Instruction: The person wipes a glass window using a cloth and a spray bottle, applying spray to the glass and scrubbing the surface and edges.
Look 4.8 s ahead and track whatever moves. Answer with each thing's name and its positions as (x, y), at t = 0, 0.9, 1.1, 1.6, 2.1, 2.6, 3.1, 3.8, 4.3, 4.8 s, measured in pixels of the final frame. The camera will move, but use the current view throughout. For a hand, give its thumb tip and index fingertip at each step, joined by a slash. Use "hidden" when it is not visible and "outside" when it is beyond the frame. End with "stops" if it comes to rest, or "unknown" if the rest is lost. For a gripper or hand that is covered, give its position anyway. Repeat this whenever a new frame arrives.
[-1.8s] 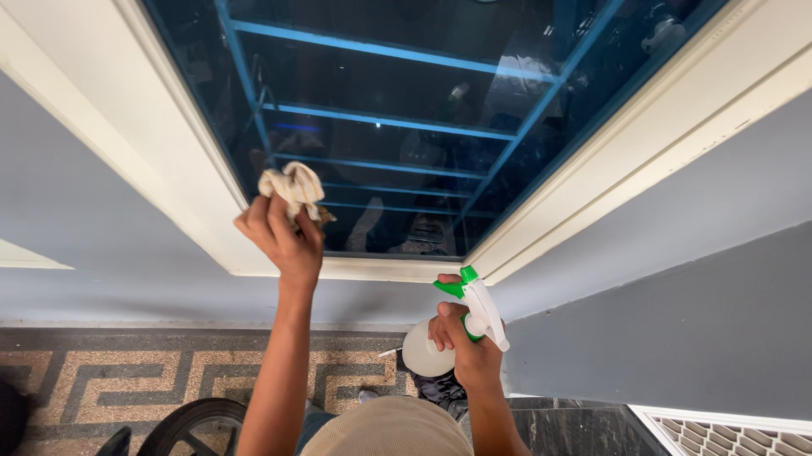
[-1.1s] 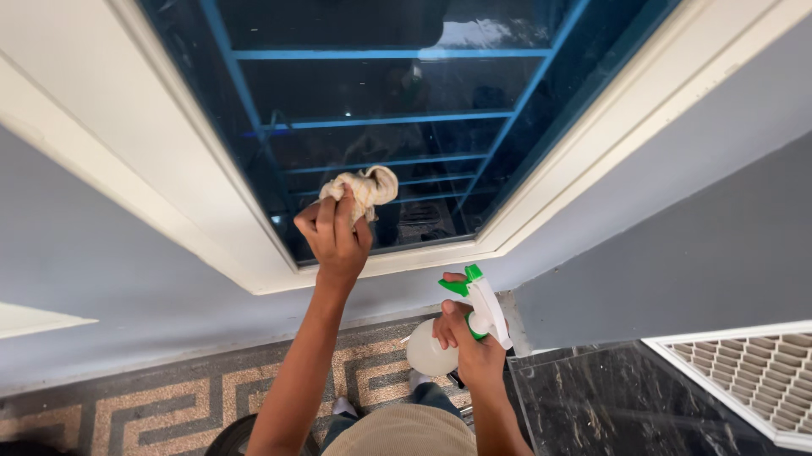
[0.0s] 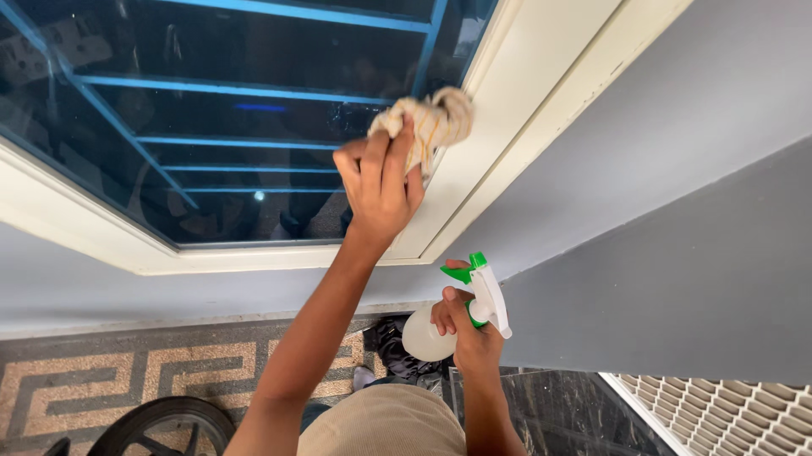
cream cloth with yellow checks: (425, 125) (389, 237) (376, 207) (43, 82) outside (257, 107) (426, 115) (233, 26) outside outside
white spray bottle with green trigger: (454, 313) (457, 308) (449, 307) (388, 309) (302, 310) (332, 306) (415, 305) (381, 307) (306, 313) (343, 305)
left hand: (410, 159)/(410, 130) (383, 249)/(386, 236) (365, 222)/(367, 205) (67, 114)/(12, 86) (5, 123)/outside (247, 136)/(239, 95) (395, 140)/(418, 107) (226, 84)/(181, 22) outside (209, 61)/outside
right hand: (447, 287)/(449, 265) (448, 285)/(446, 261) (440, 285)/(439, 261) (376, 287)/(376, 261) (290, 286)/(291, 259) (321, 279)/(327, 254) (406, 279)/(408, 256) (370, 283)/(370, 259) (292, 289)/(295, 264) (331, 279)/(335, 256)

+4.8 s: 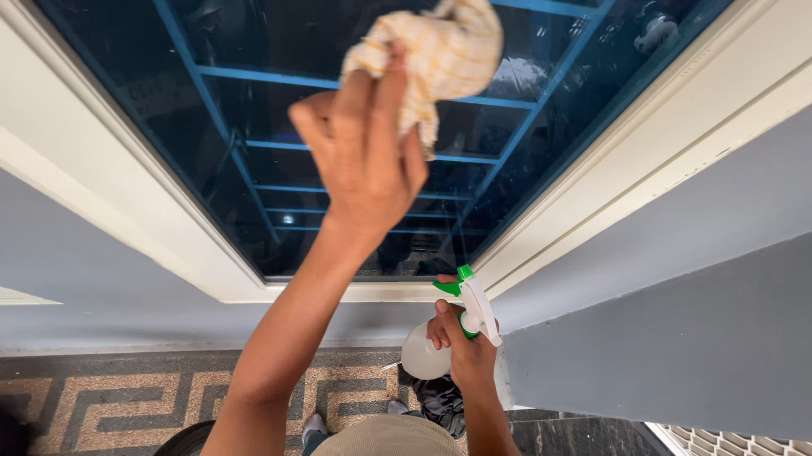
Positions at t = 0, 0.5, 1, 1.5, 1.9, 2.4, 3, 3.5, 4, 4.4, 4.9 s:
cream cloth with yellow checks: (425, 58) (640, 98) (487, 51) (203, 91) (244, 219) (243, 213) (263, 261) (287, 245) (419, 172) (524, 198) (519, 232)
white spray bottle with green trigger: (449, 327) (506, 320) (477, 327) (383, 337) (328, 348) (314, 356) (316, 349) (367, 352) (449, 347) (524, 347) (569, 343)
left hand: (410, 114)/(395, 62) (589, 124)/(634, 90) (434, 99)/(467, 45) (197, 138)/(165, 93) (234, 239)/(226, 220) (235, 233)/(223, 214) (258, 270)/(251, 258) (280, 260)/(275, 247) (407, 195)/(399, 174) (502, 211)/(516, 191) (508, 246)/(516, 232)
right hand: (439, 302)/(439, 280) (496, 297)/(491, 275) (466, 302)/(461, 281) (370, 313)/(370, 287) (317, 325)/(321, 299) (306, 331)/(313, 305) (306, 325)/(310, 300) (359, 328)/(361, 302) (442, 322)/(443, 298) (518, 322)/(517, 299) (561, 318)/(557, 298)

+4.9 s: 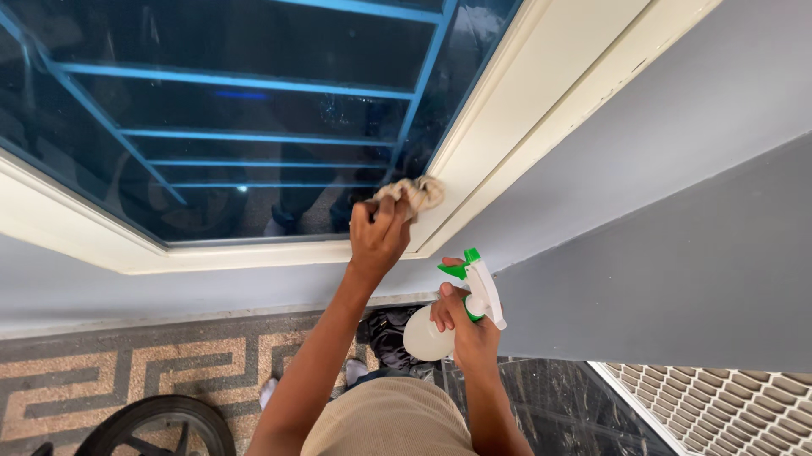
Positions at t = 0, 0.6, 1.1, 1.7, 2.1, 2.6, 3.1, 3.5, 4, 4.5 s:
cream cloth with yellow checks: (411, 195) (353, 232) (341, 177) (381, 236) (306, 224) (329, 213) (394, 194) (396, 221) (294, 242) (176, 245)
white spray bottle with green trigger: (453, 309) (454, 312) (442, 311) (455, 314) (435, 316) (427, 317) (449, 315) (448, 312) (377, 318) (285, 328)
left hand: (402, 210)/(406, 195) (353, 237)/(346, 228) (330, 197)/(328, 183) (374, 246)/(374, 234) (299, 238)/(293, 224) (323, 226)/(319, 211) (381, 214)/(380, 195) (386, 236)/(390, 223) (289, 252)/(284, 239) (174, 261)/(163, 246)
right hand: (444, 284)/(444, 263) (444, 290)/(443, 267) (432, 288)/(430, 266) (447, 290)/(447, 267) (424, 294)/(423, 270) (415, 295)/(414, 269) (440, 291)/(439, 268) (439, 289)/(436, 267) (363, 296)/(361, 272) (269, 305)/(270, 278)

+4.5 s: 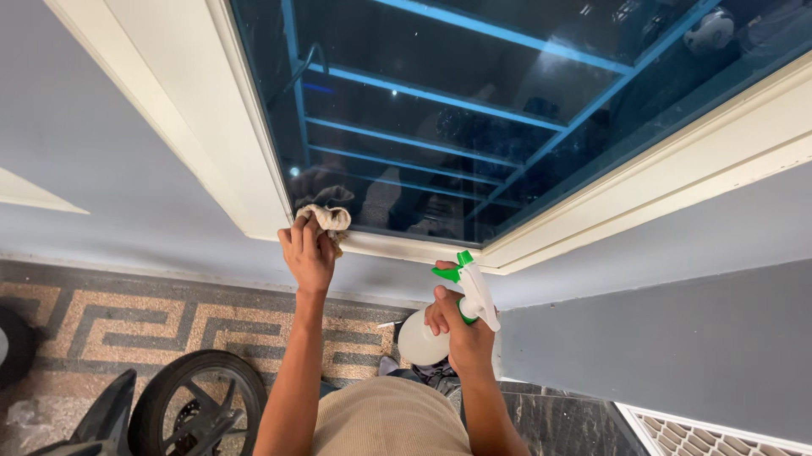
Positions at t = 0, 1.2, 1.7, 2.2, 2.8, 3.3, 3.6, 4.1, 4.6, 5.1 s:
cream cloth with yellow checks: (325, 219) (647, 159) (564, 31) outside (644, 27) (729, 86) outside outside outside (645, 137)
white spray bottle with green trigger: (447, 313) (582, 334) (542, 316) (495, 307) (530, 313) (524, 316) (497, 314) (434, 312) (472, 316) (566, 327)
left hand: (318, 233)/(317, 217) (614, 185)/(642, 153) (528, 72)/(540, 21) (361, 20)/outside (594, 79)/(620, 25) (676, 105)/(688, 92) (534, 48)/outside outside (490, 49)/outside (607, 155)/(643, 131)
right hand: (438, 290)/(437, 266) (580, 309)/(576, 289) (538, 290)/(535, 271) (489, 282)/(488, 260) (526, 286)/(522, 267) (520, 291)/(518, 271) (492, 287)/(491, 267) (424, 284)/(426, 260) (462, 288)/(465, 266) (563, 300)/(562, 281)

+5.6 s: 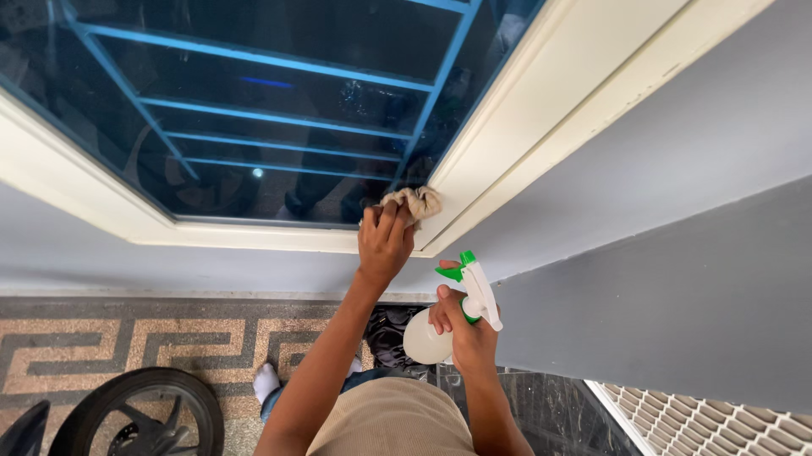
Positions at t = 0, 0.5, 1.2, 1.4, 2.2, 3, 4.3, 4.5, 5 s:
cream cloth with yellow checks: (414, 203) (393, 229) (242, 220) (200, 217) (11, 64) (416, 20) (212, 104) (306, 167) (434, 117)
white spray bottle with green trigger: (452, 312) (438, 312) (320, 311) (275, 312) (251, 321) (381, 305) (378, 306) (383, 309) (426, 316)
left hand: (408, 219)/(407, 204) (389, 241)/(389, 232) (239, 231)/(231, 220) (198, 229)/(187, 213) (19, 95)/outside (396, 62)/outside (222, 125)/(193, 107) (310, 176)/(295, 164) (424, 146)/(421, 114)
right hand: (442, 288)/(441, 266) (428, 288)/(427, 267) (306, 289)/(308, 262) (261, 289)/(265, 261) (241, 291)/(249, 264) (372, 278)/(375, 254) (367, 282)/(371, 256) (371, 285)/(376, 258) (418, 291)/(421, 267)

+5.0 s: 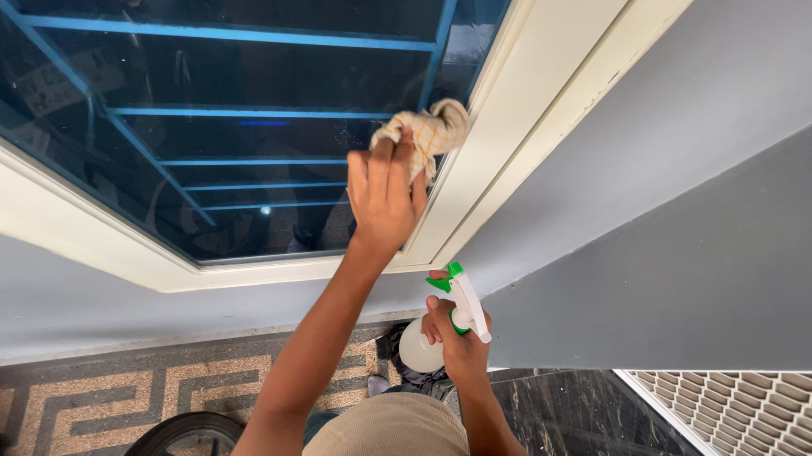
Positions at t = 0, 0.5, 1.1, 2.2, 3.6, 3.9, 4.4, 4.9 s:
cream cloth with yellow checks: (422, 134) (422, 219) (401, 247) (210, 261) (210, 181) (297, 132) (270, 147) (352, 25)
white spray bottle with green trigger: (443, 322) (466, 318) (448, 324) (263, 344) (431, 327) (445, 325) (427, 311) (415, 308)
left hand: (417, 162)/(410, 134) (418, 230)/(417, 222) (396, 258)/(395, 248) (205, 273)/(197, 260) (214, 197)/(187, 183) (297, 160)/(266, 132) (274, 172)/(237, 148) (341, 84)/(315, 28)
right hand: (432, 299)/(431, 276) (454, 297)/(449, 275) (435, 304)/(429, 281) (251, 323)/(259, 288) (423, 305)/(424, 279) (438, 303)/(437, 278) (418, 288)/(417, 264) (404, 287)/(403, 263)

